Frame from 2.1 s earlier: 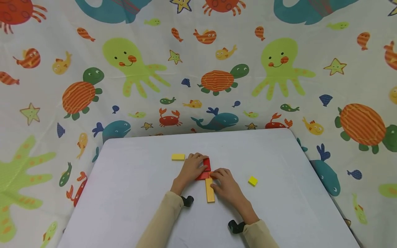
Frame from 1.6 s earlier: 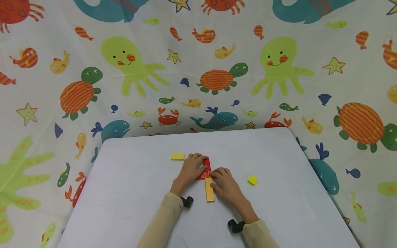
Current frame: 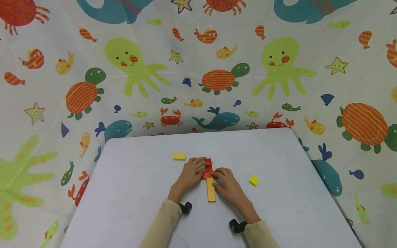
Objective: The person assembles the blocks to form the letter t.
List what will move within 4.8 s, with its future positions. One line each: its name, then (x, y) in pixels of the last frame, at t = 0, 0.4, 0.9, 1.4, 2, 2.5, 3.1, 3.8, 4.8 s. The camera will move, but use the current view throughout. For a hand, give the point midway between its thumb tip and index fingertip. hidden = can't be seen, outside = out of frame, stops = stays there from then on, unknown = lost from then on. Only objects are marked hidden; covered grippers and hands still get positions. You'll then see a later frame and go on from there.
right hand: (208, 181) (211, 178) (209, 173) (209, 174) (207, 176) (208, 176) (211, 177) (234, 176) (252, 182)

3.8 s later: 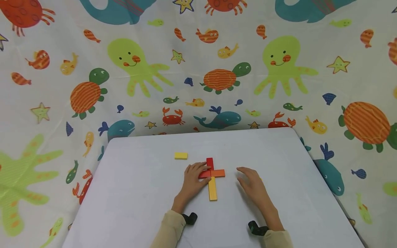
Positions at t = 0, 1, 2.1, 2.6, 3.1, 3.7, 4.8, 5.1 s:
small yellow square block: hidden (255, 180) (242, 186) (231, 194) (225, 199) (219, 205) stops
right hand: (235, 175) (254, 181) (240, 188) (227, 196) (222, 201) (216, 208) stops

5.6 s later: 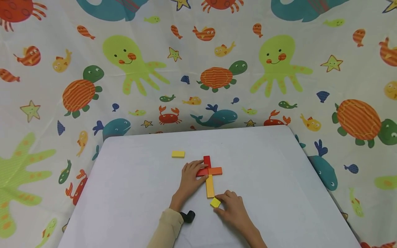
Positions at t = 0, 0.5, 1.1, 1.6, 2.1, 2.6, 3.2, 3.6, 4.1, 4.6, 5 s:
right hand: (211, 206) (211, 206) (211, 205) (212, 205) (211, 205) (211, 205) (211, 205) (211, 205) (211, 204) (214, 196) (216, 184)

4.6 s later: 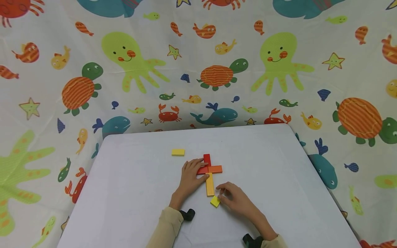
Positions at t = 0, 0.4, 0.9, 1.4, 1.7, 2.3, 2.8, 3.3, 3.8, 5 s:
left hand: (205, 170) (205, 170) (205, 170) (203, 171) (199, 175) (203, 181) (203, 181) (204, 181) (203, 182) (200, 178)
right hand: (214, 194) (216, 182) (212, 167) (208, 159) (204, 157) (191, 155) (183, 155) (178, 156) (176, 156) (174, 152)

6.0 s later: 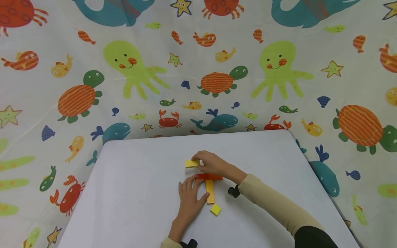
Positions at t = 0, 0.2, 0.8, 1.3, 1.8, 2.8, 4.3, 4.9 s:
pale yellow rectangular block: (192, 163) (196, 166) (204, 170) (212, 174) (218, 180) (223, 194) (228, 213) (228, 213)
left hand: (203, 188) (203, 188) (203, 187) (203, 188) (203, 188) (201, 189) (211, 217) (211, 216)
right hand: (191, 165) (194, 167) (202, 173) (210, 176) (216, 181) (222, 197) (226, 216) (226, 216)

